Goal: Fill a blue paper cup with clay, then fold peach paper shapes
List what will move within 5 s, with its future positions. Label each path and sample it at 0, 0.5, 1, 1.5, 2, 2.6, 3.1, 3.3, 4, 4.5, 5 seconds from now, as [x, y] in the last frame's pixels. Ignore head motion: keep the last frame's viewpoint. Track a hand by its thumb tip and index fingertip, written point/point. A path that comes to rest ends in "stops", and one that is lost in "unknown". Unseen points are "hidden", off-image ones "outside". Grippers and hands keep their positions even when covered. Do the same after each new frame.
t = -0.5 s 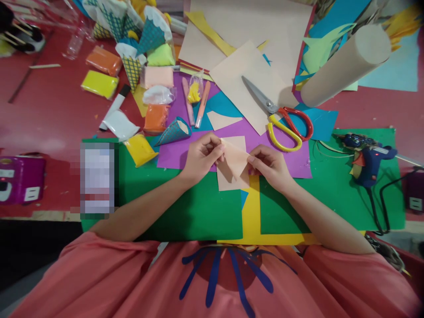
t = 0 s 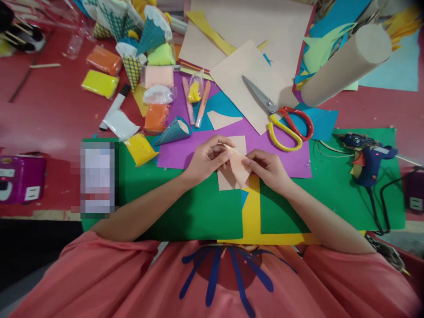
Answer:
small peach folding paper: [239, 165] [239, 166] [239, 163] [237, 151] [240, 149] [245, 144] [247, 142] [247, 141] [250, 139] [251, 137] [235, 158]
left hand: [237, 153]/[230, 150] [236, 148]/[229, 150] [231, 145]/[229, 147] [237, 150]/[224, 160] [240, 152]/[226, 166] [241, 152]/[229, 166] [240, 154]/[229, 167] [241, 155]/[227, 166] [241, 154]/[231, 165] [241, 156]/[230, 163] [239, 158]/[229, 163]
right hand: [241, 159]/[246, 167] [242, 159]/[246, 167] [244, 157]/[248, 166] [246, 155]/[251, 166] [249, 153]/[254, 163] [254, 148]/[257, 158] [258, 144]/[258, 153] [258, 143]/[259, 153] [261, 140]/[264, 151] [262, 139]/[264, 149] [249, 156]/[250, 162]

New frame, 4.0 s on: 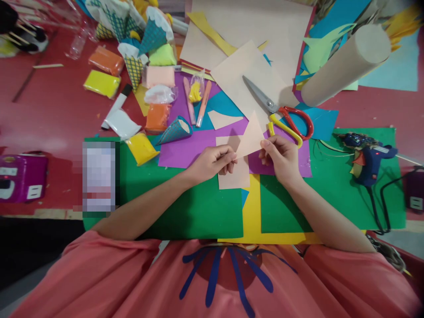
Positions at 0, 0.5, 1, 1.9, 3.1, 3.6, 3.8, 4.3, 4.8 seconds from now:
small peach folding paper: [250, 138] [252, 136] [235, 157] [249, 157] [241, 159] [247, 140] [248, 144] [235, 149] [235, 151]
left hand: [242, 153]/[232, 164] [242, 155]/[230, 162] [240, 157]/[230, 162] [242, 177]/[238, 133] [225, 152]/[233, 153] [229, 156]/[241, 143] [234, 156]/[238, 143] [237, 148]/[220, 160] [238, 150]/[218, 163]
right hand: [261, 139]/[264, 150] [262, 138]/[264, 148] [249, 155]/[251, 161] [250, 162]/[261, 167] [257, 153]/[249, 156] [253, 150]/[251, 147] [250, 150]/[254, 154] [241, 166]/[246, 161] [247, 156]/[250, 163]

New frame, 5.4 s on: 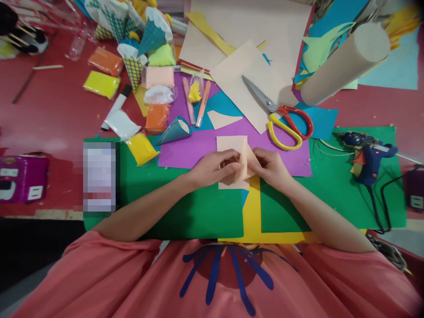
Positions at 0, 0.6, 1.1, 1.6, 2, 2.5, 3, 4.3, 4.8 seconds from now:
small peach folding paper: [244, 163] [241, 147] [241, 151] [241, 153] [244, 157] [247, 159] [249, 159] [253, 158] [254, 157]
left hand: [244, 166]/[239, 165] [235, 149]/[236, 149] [234, 153]/[239, 159] [241, 163]/[242, 145] [239, 156]/[243, 148] [241, 163]/[244, 150] [242, 163]/[247, 153] [243, 167]/[233, 159] [244, 164]/[231, 160]
right hand: [240, 162]/[255, 166] [249, 153]/[250, 138] [243, 163]/[242, 161] [247, 153]/[251, 157] [249, 152]/[252, 153] [250, 150]/[259, 151] [253, 148]/[259, 150] [256, 145]/[270, 146] [257, 145]/[271, 146]

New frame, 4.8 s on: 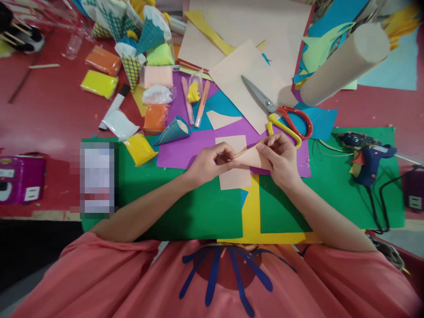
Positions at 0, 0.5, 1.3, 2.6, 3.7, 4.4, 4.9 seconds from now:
small peach folding paper: [253, 158] [252, 159] [245, 161] [243, 156] [233, 157] [231, 154] [238, 159]
left hand: [243, 165]/[230, 160] [241, 158]/[226, 159] [247, 166]/[237, 166] [234, 146]/[231, 160] [238, 153]/[230, 149] [233, 144]/[235, 146] [239, 151]/[246, 154]
right hand: [257, 146]/[270, 147] [256, 146]/[271, 148] [255, 150]/[268, 152] [241, 163]/[249, 149] [256, 149]/[253, 137] [242, 168]/[238, 166] [244, 160]/[246, 160]

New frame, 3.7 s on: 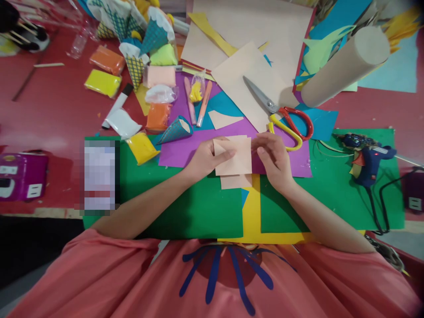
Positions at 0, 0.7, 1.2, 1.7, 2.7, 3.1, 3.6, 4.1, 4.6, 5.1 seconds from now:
left hand: [240, 153]/[232, 149] [234, 144]/[236, 146] [240, 150]/[247, 154] [245, 159]/[241, 157] [244, 156]/[242, 148] [242, 155]/[240, 147] [242, 154]/[240, 149] [241, 154]/[240, 150] [239, 154]/[245, 150] [238, 155]/[244, 150]
right hand: [257, 149]/[255, 137] [243, 167]/[239, 166] [246, 160]/[247, 160] [248, 155]/[253, 156] [248, 154]/[253, 150] stops

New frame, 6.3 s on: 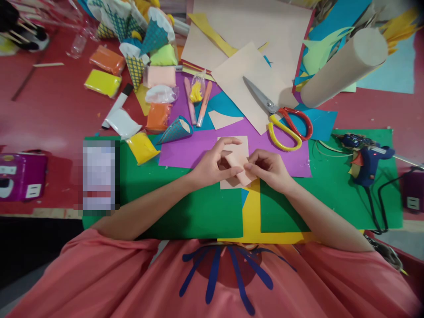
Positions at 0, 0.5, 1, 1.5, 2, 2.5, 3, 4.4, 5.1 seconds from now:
small peach folding paper: [241, 169] [243, 160] [242, 161] [241, 161] [238, 164] [241, 162] [244, 159] [248, 151] [250, 148]
left hand: [245, 170]/[240, 145] [245, 160]/[231, 163] [243, 156]/[228, 161] [237, 154]/[227, 159] [233, 153]/[226, 154] [236, 151]/[227, 156] [243, 157]/[227, 165] [242, 156]/[228, 167] [236, 160]/[228, 165]
right hand: [243, 164]/[250, 169] [245, 160]/[254, 164] [243, 160]/[253, 164] [241, 162]/[251, 166] [240, 164]/[250, 168] [243, 162]/[253, 166] [245, 159]/[256, 164] [251, 151]/[260, 158] [253, 149]/[260, 155]

